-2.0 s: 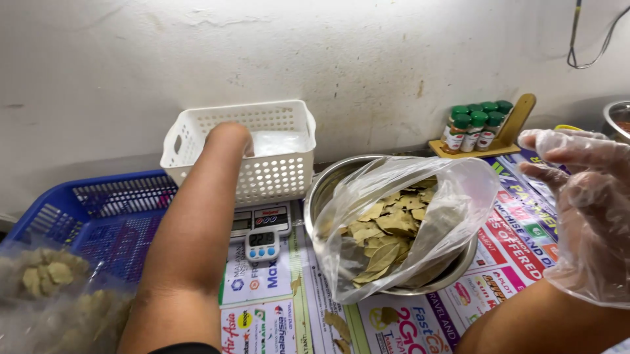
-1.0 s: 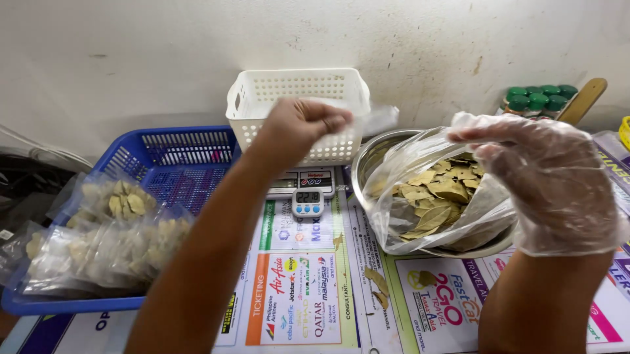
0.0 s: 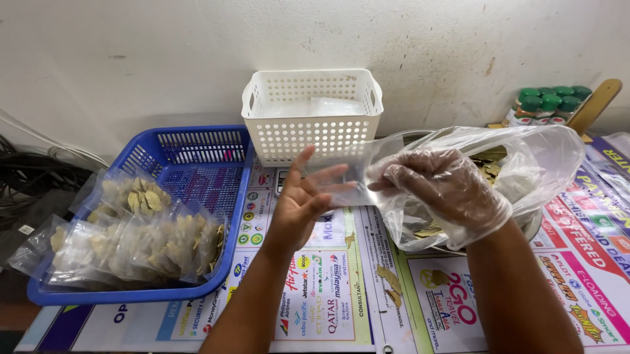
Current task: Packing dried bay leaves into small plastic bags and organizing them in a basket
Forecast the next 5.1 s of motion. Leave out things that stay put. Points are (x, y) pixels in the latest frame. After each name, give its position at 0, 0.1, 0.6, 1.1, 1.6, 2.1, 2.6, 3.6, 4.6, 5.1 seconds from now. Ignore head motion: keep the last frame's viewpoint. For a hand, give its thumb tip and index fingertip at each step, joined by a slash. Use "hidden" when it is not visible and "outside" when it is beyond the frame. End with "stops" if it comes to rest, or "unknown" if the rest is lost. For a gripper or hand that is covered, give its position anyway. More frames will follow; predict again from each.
small clear plastic bag: (352, 173) (351, 177) (346, 191) (247, 154) (345, 191) (377, 214) (375, 213) (431, 157) (380, 126) (416, 112)
large plastic bag of bay leaves: (480, 182) (480, 182) (480, 182) (480, 182) (480, 182) (480, 182) (454, 187) (466, 175) (460, 169) (455, 185)
left hand: (327, 200)/(311, 150) (333, 197)/(323, 154) (378, 229)/(334, 168) (285, 173)/(232, 139) (363, 215)/(332, 168) (387, 241)/(364, 189) (383, 240)/(363, 185) (438, 176)/(431, 136) (406, 113)/(398, 68) (430, 123)/(425, 122)
right hand: (388, 174)/(371, 180) (379, 186)/(357, 171) (375, 195)/(341, 180) (530, 134)/(503, 108) (549, 213)/(496, 177) (495, 191)/(497, 176) (436, 184)/(453, 170) (481, 169)/(452, 154) (458, 110)/(453, 100) (506, 195)/(494, 183)

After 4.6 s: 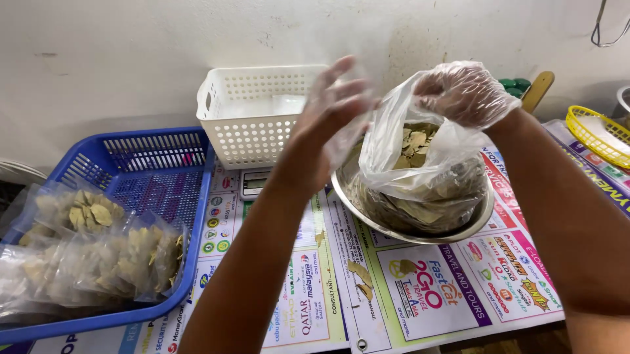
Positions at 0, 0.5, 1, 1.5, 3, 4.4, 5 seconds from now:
small clear plastic bag: (341, 120) (378, 105) (390, 81) (307, 186) (302, 192) (309, 199) (308, 205)
large plastic bag of bay leaves: (421, 159) (420, 173) (424, 171) (413, 169) stops
handful of dried bay leaves: hidden hidden hidden hidden (415, 150) (433, 114) (432, 93)
left hand: (364, 106)/(355, 61) (390, 116)/(387, 115) (395, 106)/(394, 98) (322, 220)/(297, 163) (310, 225)/(289, 174) (319, 232)/(292, 174) (323, 240)/(298, 178)
right hand: (416, 102)/(412, 92) (463, 181)/(452, 170) (435, 144)/(413, 130) (399, 143)/(385, 140) (426, 165)/(408, 146) (434, 121)/(430, 85) (431, 96)/(427, 92)

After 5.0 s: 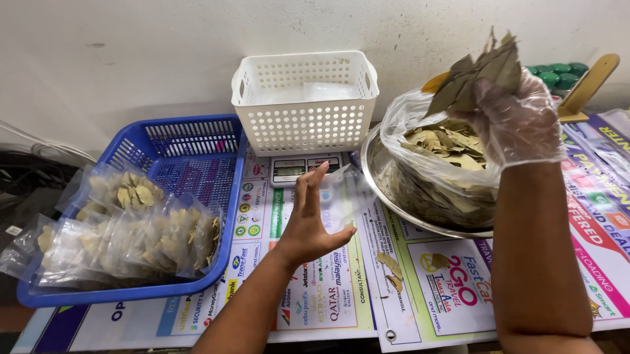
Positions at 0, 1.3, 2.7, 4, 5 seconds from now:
handful of dried bay leaves: (476, 79) (343, 175) (342, 202) (339, 190) (336, 189)
left hand: (352, 231)/(329, 168) (350, 232)/(324, 166) (344, 228)/(327, 165) (318, 192)/(307, 164) (326, 199)/(321, 161)
right hand: (475, 83)/(470, 78) (344, 164)/(348, 174) (376, 187)/(368, 186) (364, 165)/(366, 161) (366, 163)/(362, 161)

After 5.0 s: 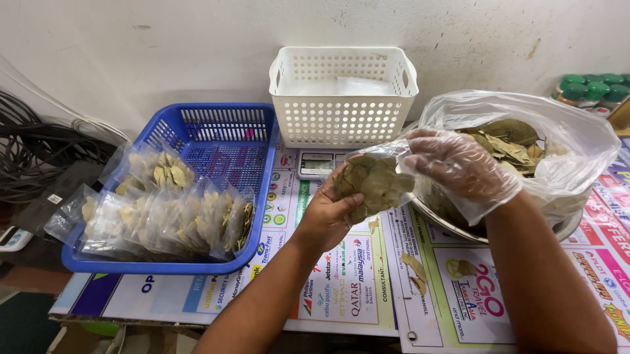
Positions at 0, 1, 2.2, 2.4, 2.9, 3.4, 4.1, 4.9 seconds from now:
small clear plastic bag: (374, 182) (335, 175) (367, 182) (370, 183) (376, 199) (378, 200) (367, 192) (368, 189)
handful of dried bay leaves: (372, 185) (335, 174) (364, 186) (366, 185) (373, 202) (376, 202) (367, 196) (367, 193)
dried bay leaf: hidden hidden (478, 123) (411, 161) (384, 179) (371, 183) (357, 182) hidden
left hand: (361, 194)/(359, 156) (329, 187)/(353, 170) (345, 181)/(349, 175) (345, 179)/(349, 171) (367, 200)/(371, 187) (372, 204)/(376, 190) (359, 190)/(370, 172) (357, 190)/(368, 168)
right hand: (407, 161)/(400, 159) (515, 129)/(513, 120) (490, 110)/(485, 112) (417, 156)/(414, 151) (399, 182)/(393, 183) (384, 172)/(381, 175) (416, 135)/(404, 143) (497, 118)/(502, 122)

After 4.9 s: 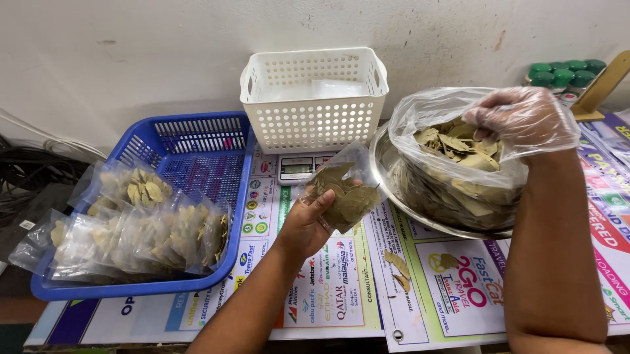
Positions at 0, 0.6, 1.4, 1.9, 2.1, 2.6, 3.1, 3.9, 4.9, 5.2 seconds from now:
small clear plastic bag: (345, 191) (345, 190) (346, 191) (350, 190) (356, 196) (330, 183) (347, 181) (154, 167) (152, 179) (151, 183)
handful of dried bay leaves: (344, 195) (344, 194) (342, 196) (348, 195) (354, 199) (328, 186) (352, 187) (156, 169) (155, 181) (154, 184)
small pinch of dried bay leaves: hidden (450, 146) (380, 173) (382, 173) (364, 178) (332, 167) hidden hidden hidden hidden
left hand: (332, 193)/(344, 170) (335, 196)/(346, 171) (341, 203)/(344, 166) (341, 198)/(345, 174) (348, 207)/(352, 180) (326, 192)/(332, 162) (329, 206)/(285, 126) (137, 157)/(143, 166) (209, 103)/(208, 98) (295, 83)/(294, 88)
right hand: (465, 112)/(470, 116) (448, 152)/(436, 137) (383, 177)/(385, 163) (388, 169)/(382, 165) (372, 176)/(374, 172) (386, 171)/(380, 113) (381, 187)/(374, 177) (435, 162)/(426, 149) (545, 125)/(521, 112) outside/(603, 97)

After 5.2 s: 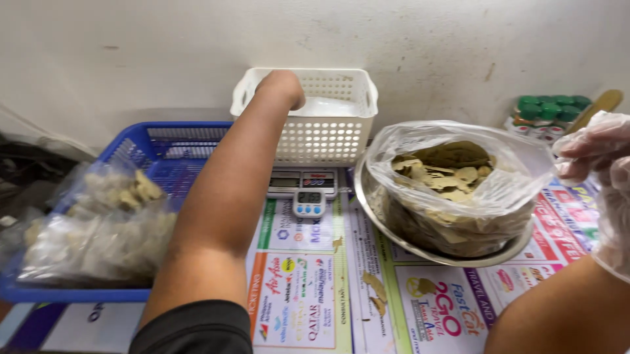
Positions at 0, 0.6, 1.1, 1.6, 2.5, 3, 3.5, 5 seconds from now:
small clear plastic bag: hidden (299, 103) (343, 179) (344, 194) (333, 219) (343, 215) (342, 224) (347, 216)
left hand: (289, 100)/(289, 105) (288, 88)/(285, 89) (343, 172)/(345, 172) (333, 209)/(337, 200) (321, 205)/(331, 200) (345, 234)/(342, 178) (358, 250)/(340, 179) (354, 250)/(333, 181)
right hand: (617, 162)/(584, 138) (601, 164)/(578, 142) (438, 178)/(429, 163) (387, 203)/(372, 191) (362, 212)/(330, 201) (342, 206)/(324, 185) (344, 225)/(328, 217) (461, 183)/(447, 161)

